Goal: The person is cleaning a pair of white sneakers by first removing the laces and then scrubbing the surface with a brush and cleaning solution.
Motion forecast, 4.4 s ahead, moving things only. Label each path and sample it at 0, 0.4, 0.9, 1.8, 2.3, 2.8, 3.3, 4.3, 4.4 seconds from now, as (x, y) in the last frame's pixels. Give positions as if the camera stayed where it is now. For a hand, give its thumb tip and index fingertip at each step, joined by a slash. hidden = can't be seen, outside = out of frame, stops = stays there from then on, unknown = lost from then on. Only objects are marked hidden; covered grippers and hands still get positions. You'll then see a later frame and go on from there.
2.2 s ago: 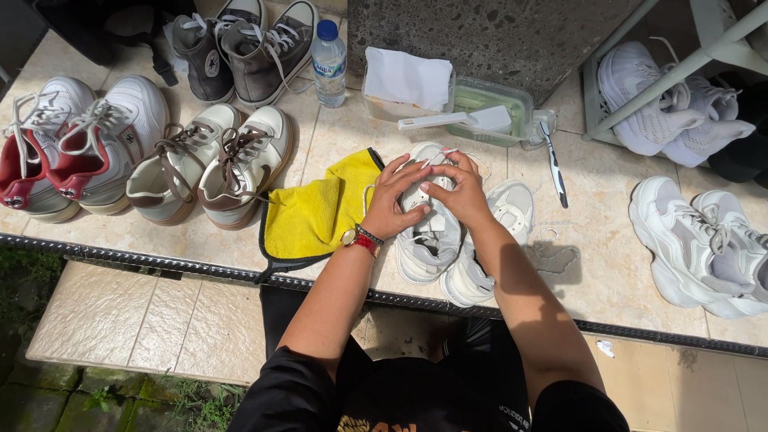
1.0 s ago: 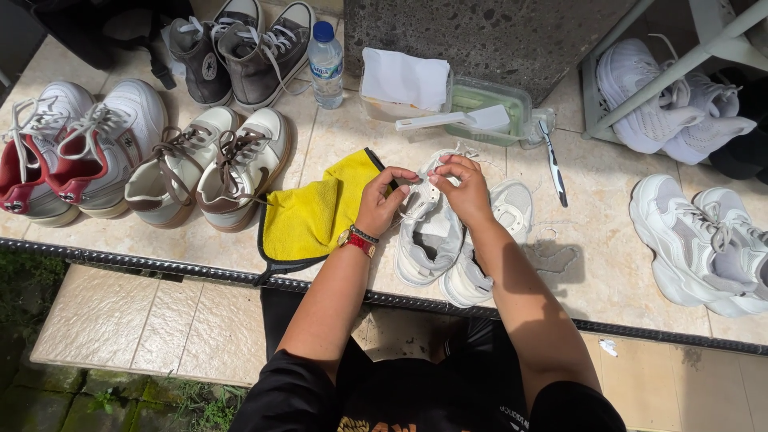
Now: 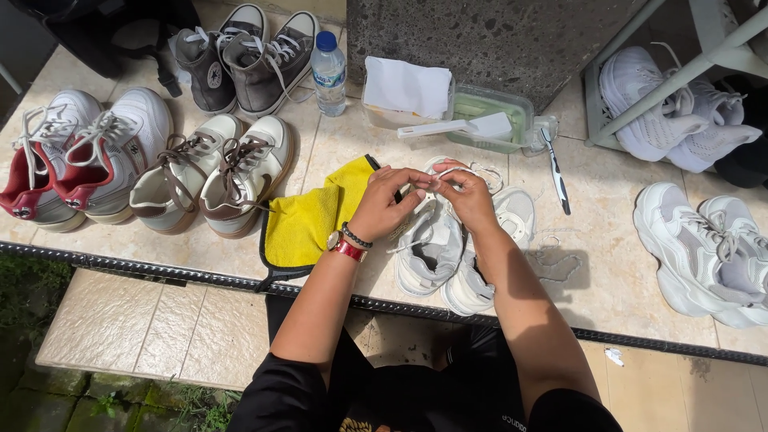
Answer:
white shoelace: (434, 179) (458, 172) (448, 182) (445, 164) (454, 167) (444, 173) (439, 179) (444, 169) (442, 169)
left hand: (425, 192)/(430, 180) (428, 210)/(425, 183) (433, 225)/(424, 182) stops
right hand: (431, 183)/(435, 181) (463, 162)/(464, 164) (425, 197)/(426, 183) (428, 192)/(432, 180) (444, 176)/(447, 175) (442, 177)/(443, 177) (433, 189)/(435, 184) (442, 178)/(444, 178) (436, 183)/(439, 180)

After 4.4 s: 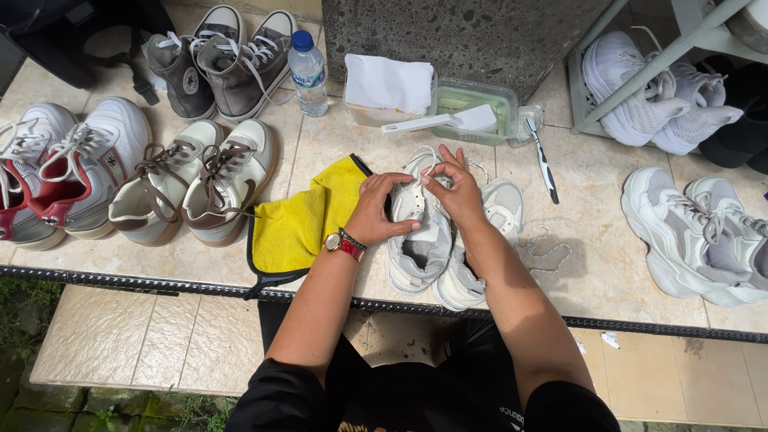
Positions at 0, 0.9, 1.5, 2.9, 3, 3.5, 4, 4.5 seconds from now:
white shoelace: (427, 166) (419, 178) (412, 182) (396, 170) (401, 171) (439, 138) (437, 179) (452, 182)
left hand: (422, 226)/(411, 180) (418, 209)/(412, 182) (410, 188)/(403, 189) (393, 177)/(397, 176) (399, 184)/(401, 180) (334, 181)/(343, 180) (387, 184)/(389, 188) (387, 183)/(388, 186)
right hand: (422, 180)/(425, 177) (416, 188)/(418, 182) (429, 192)/(425, 170) (413, 178)/(413, 149) (398, 191)/(391, 151) (489, 113)/(483, 110) (462, 195)/(456, 166) (480, 159)/(479, 155)

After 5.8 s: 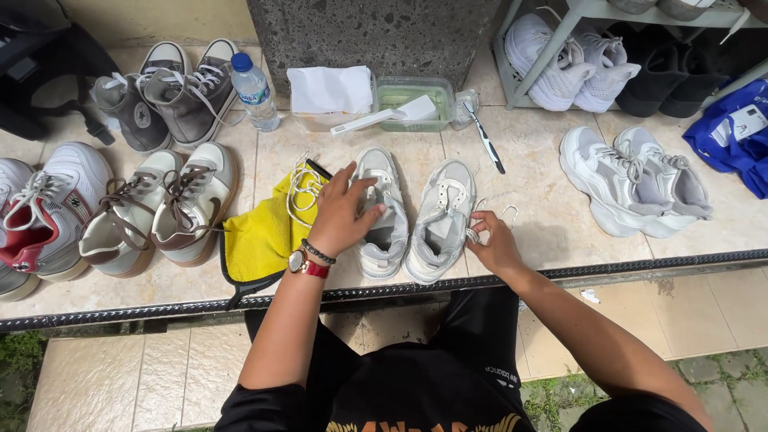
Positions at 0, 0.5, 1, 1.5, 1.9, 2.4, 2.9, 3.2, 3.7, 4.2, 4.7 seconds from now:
white sneaker: (383, 214) (378, 210) (365, 202) (361, 205) (357, 216) (330, 245) stops
white sneaker: (442, 221) (443, 219) (419, 203) (418, 205) (415, 210) (409, 215) (389, 218) (386, 224) (385, 244) stops
white shoelace: (494, 228) (489, 227) (537, 165) (474, 203) (480, 206) (533, 210) stops
yellow and grey cloth: (270, 230) (270, 230) (270, 230) (270, 230) (270, 230) (284, 218) (273, 205) (270, 215) (250, 198) (244, 125) (465, 183)
left hand: (381, 208)/(374, 183) (441, 286)/(427, 241) (415, 253)/(400, 233) (412, 250)/(397, 229) (414, 255)/(400, 230) (295, 214)/(270, 194) (256, 156)/(249, 144) (260, 158)/(247, 141) (241, 182)/(238, 164) (239, 132)/(192, 90) (425, 163)/(434, 142)
right hand: (467, 244)/(471, 218) (472, 235)/(471, 233) (563, 142)/(575, 135) (484, 207)/(475, 194) (472, 212)/(471, 205) (413, 208)/(423, 186) (397, 212)/(408, 182) (395, 210)/(407, 179) (488, 184)/(494, 177) (469, 182)/(466, 176) (486, 159)/(487, 127)

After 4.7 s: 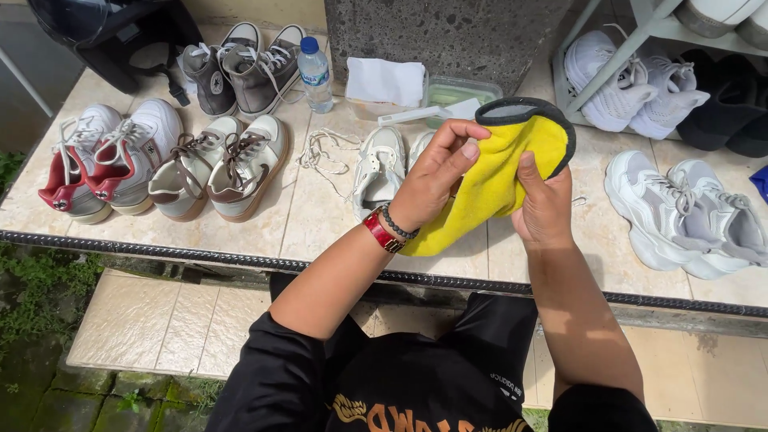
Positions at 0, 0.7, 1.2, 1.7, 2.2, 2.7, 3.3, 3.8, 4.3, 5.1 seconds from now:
white sneaker: (422, 150) (422, 150) (422, 150) (422, 150) (422, 150) (422, 150) (415, 161) (447, 185) (447, 192) (447, 192)
yellow and grey cloth: (498, 168) (471, 228) (444, 220) (511, 142) (499, 177) (479, 201) (484, 206) (467, 214) (462, 217) (459, 215)
left hand: (463, 148)/(475, 131) (479, 187)/(476, 173) (420, 188)/(405, 189) (454, 97)/(436, 91) (477, 201)/(487, 199) (479, 258)/(474, 244) (422, 214)/(408, 211) (433, 213)/(435, 204) (417, 176)/(416, 183) (406, 173)/(408, 169)
right hand: (523, 153)/(530, 124) (482, 163)/(472, 164) (462, 156)/(456, 140) (617, 99)/(607, 114) (577, 196)/(573, 202) (492, 211)/(488, 204) (417, 249)/(431, 209) (499, 202)/(497, 195) (489, 212)/(488, 206) (477, 217)/(476, 211)

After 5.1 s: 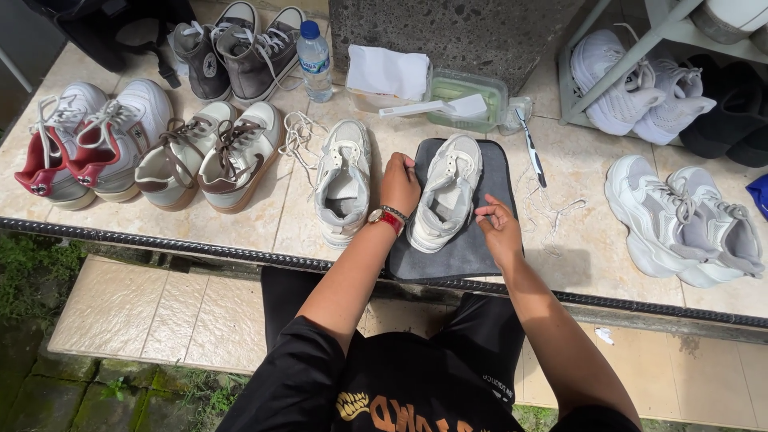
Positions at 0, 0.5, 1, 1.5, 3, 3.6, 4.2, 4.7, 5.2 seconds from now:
white cleaning brush: (438, 107) (438, 107) (438, 104) (485, 116) (499, 107) (494, 109) (509, 104) (516, 103) (515, 195)
left hand: (408, 171)/(410, 167) (457, 232)/(462, 216) (454, 232)/(458, 208) (454, 233)/(459, 219) (455, 232)/(459, 220) (456, 234)/(458, 220) (461, 231)/(448, 222) (460, 222)/(445, 221) (457, 211)/(468, 187)
right hand: (478, 219)/(477, 213) (410, 142)/(410, 114) (404, 103)/(412, 98) (480, 132)/(489, 125) (504, 137)/(502, 133) (502, 135)/(493, 145) (510, 133)/(508, 137) (519, 130)/(509, 138) (535, 226)/(535, 199)

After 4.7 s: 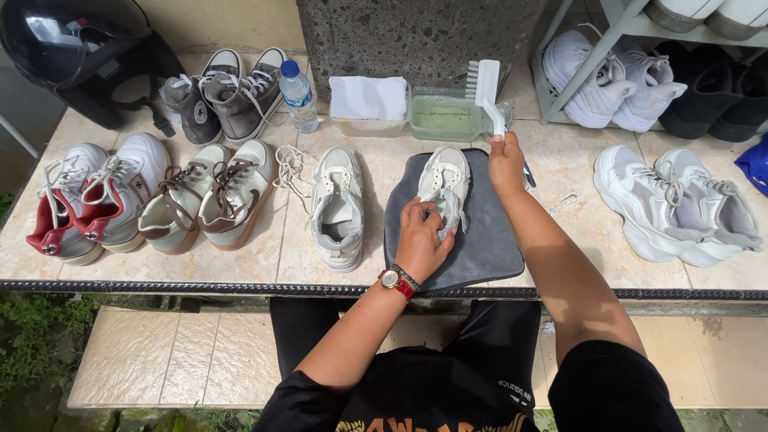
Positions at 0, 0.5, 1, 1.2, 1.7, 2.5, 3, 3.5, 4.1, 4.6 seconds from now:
white cleaning brush: (493, 110) (502, 198) (482, 167) (478, 191) (506, 213) (484, 208) (488, 206) (489, 237) (490, 190) (492, 223)
left hand: (452, 230)/(438, 230) (448, 220)/(456, 195) (451, 222)/(442, 209) (457, 224)/(441, 208) (460, 210)/(442, 208) (454, 207)/(452, 199) (454, 207)/(450, 207) stops
right hand: (499, 136)/(492, 144) (524, 226)/(521, 200) (495, 185)/(492, 163) (497, 212)/(489, 190) (528, 237)/(523, 214) (503, 225)/(496, 208) (508, 225)/(501, 206) (514, 258)/(505, 238) (507, 210)/(502, 191) (513, 244)/(505, 225)

